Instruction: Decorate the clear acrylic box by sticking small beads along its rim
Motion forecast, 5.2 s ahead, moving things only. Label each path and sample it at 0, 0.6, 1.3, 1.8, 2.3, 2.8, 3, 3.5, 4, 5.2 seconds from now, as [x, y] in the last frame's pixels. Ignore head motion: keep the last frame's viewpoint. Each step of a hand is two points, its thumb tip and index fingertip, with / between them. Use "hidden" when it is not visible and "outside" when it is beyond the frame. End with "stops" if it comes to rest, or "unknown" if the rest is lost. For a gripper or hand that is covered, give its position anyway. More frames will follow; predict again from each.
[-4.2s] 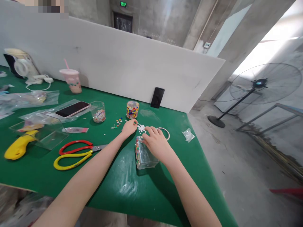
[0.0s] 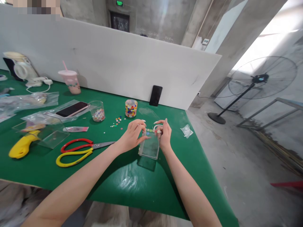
left hand: [147, 136]/[146, 132] [147, 136]/[146, 133] [147, 133]/[144, 131] [148, 138]/[142, 130] [147, 138]/[144, 136] [148, 139]/[146, 136] [147, 139]/[146, 137] [149, 140]/[146, 138] [149, 146]/[147, 137] [142, 125]/[142, 120]
right hand: [163, 120]/[157, 124] [163, 120]/[156, 124] [163, 119]/[155, 125] [162, 122]/[152, 126] [160, 123]/[151, 127] [161, 122]/[152, 127] [161, 122]/[152, 127] [160, 122]/[151, 127] [160, 122]/[152, 126] [154, 123]/[152, 123]

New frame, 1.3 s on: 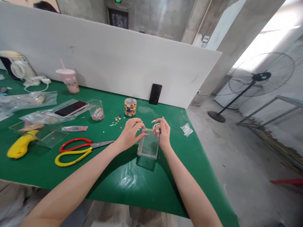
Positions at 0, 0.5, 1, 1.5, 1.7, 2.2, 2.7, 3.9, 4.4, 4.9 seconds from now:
left hand: [146, 132]/[144, 130] [147, 137]/[141, 128] [146, 137]/[143, 135] [147, 138]/[145, 135] [147, 138]/[145, 136] [148, 139]/[145, 137] [148, 145]/[146, 136] [141, 124]/[141, 118] [123, 119]/[121, 115] [121, 127]/[118, 125]
right hand: [163, 118]/[154, 124] [161, 120]/[151, 125] [159, 121]/[150, 126] [160, 121]/[151, 126] [160, 121]/[151, 126] [160, 121]/[150, 126] [160, 121]/[151, 125] [153, 122]/[151, 122] [162, 122]/[162, 121] [158, 134]/[160, 130]

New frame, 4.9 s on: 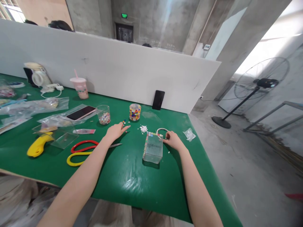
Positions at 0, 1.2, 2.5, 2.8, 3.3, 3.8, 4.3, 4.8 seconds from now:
thin roll of white double-sided tape: [163, 134] [145, 124] [145, 131] [146, 132] [145, 131] [145, 131] stops
left hand: [127, 131]/[124, 129] [141, 120]/[139, 121] [146, 135]/[148, 132] [146, 135]/[147, 133] [146, 136]/[147, 132] [147, 137]/[146, 132] [147, 132]/[145, 131] [148, 128]/[144, 135]
right hand: [162, 138]/[163, 134] [160, 127]/[159, 133] [158, 129]/[160, 135] [157, 129]/[160, 136] [158, 128]/[161, 135] [160, 127]/[162, 135] [163, 126]/[164, 134] [165, 125]/[166, 133]

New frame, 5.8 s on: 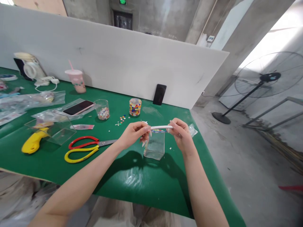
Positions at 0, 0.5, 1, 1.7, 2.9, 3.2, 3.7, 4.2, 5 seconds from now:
thin roll of white double-sided tape: [161, 128] [167, 126] [163, 128] [162, 130] [161, 130] [161, 130] [160, 130] [158, 129] [156, 132]
left hand: [153, 127]/[148, 135] [152, 126]/[147, 129] [152, 126]/[151, 127] [154, 133]/[153, 132] [150, 130]/[152, 128] [152, 132]/[152, 130] [148, 122]/[151, 126] [149, 121]/[145, 125] [146, 124]/[148, 121]
right hand: [171, 122]/[174, 131] [178, 114]/[176, 125] [174, 116]/[172, 125] [174, 119]/[172, 128] [171, 122]/[169, 130] [171, 122]/[169, 129] [167, 123]/[167, 130] [165, 124]/[167, 132] [160, 125]/[163, 134]

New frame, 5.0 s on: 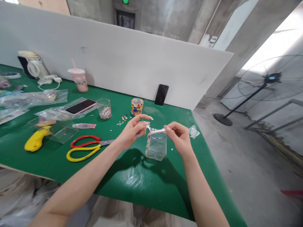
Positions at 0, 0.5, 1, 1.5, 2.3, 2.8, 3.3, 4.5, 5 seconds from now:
thin roll of white double-sided tape: [159, 133] [161, 131] [159, 131] [155, 133] [184, 119] [176, 132] [196, 135] [196, 135] hidden
left hand: [149, 125]/[150, 121] [151, 125]/[151, 120] [144, 118]/[142, 112] [139, 114]/[140, 115] [136, 110]/[138, 111] [149, 117]/[145, 116] [181, 115]/[197, 109] [187, 141]/[184, 148] [171, 141]/[175, 159]
right hand: [164, 126]/[166, 135] [167, 124]/[169, 133] [153, 128]/[156, 136] [150, 131]/[150, 138] [185, 118]/[184, 122] [171, 132]/[172, 130] [213, 112]/[174, 125] [202, 135]/[185, 150] [194, 130]/[184, 153]

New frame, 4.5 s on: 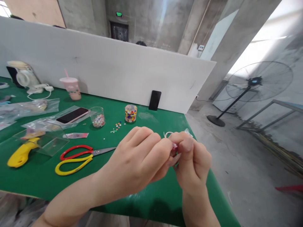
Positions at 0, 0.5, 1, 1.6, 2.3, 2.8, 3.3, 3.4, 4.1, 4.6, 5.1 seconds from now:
small pink bead: [174, 146] [171, 147] [167, 143] [164, 142] [164, 141] [166, 143] [165, 140] [165, 139] [168, 138] [167, 132] [174, 135]
left hand: [167, 150]/[166, 156] [155, 150]/[158, 168] [157, 148]/[160, 165] [152, 145]/[152, 162] [156, 143]/[153, 161] [157, 147]/[154, 165] [154, 147]/[152, 163] [153, 147]/[153, 162] [142, 121]/[139, 127] [140, 130]/[139, 127] [148, 118]/[162, 116]
right hand: [180, 143]/[168, 158] [173, 139]/[167, 160] [172, 143]/[164, 155] [166, 139]/[160, 153] [168, 137]/[164, 154] [169, 137]/[166, 157] [169, 130]/[166, 156] [168, 127]/[166, 155] [166, 126]/[171, 152] [167, 122]/[168, 145] [177, 123]/[172, 149]

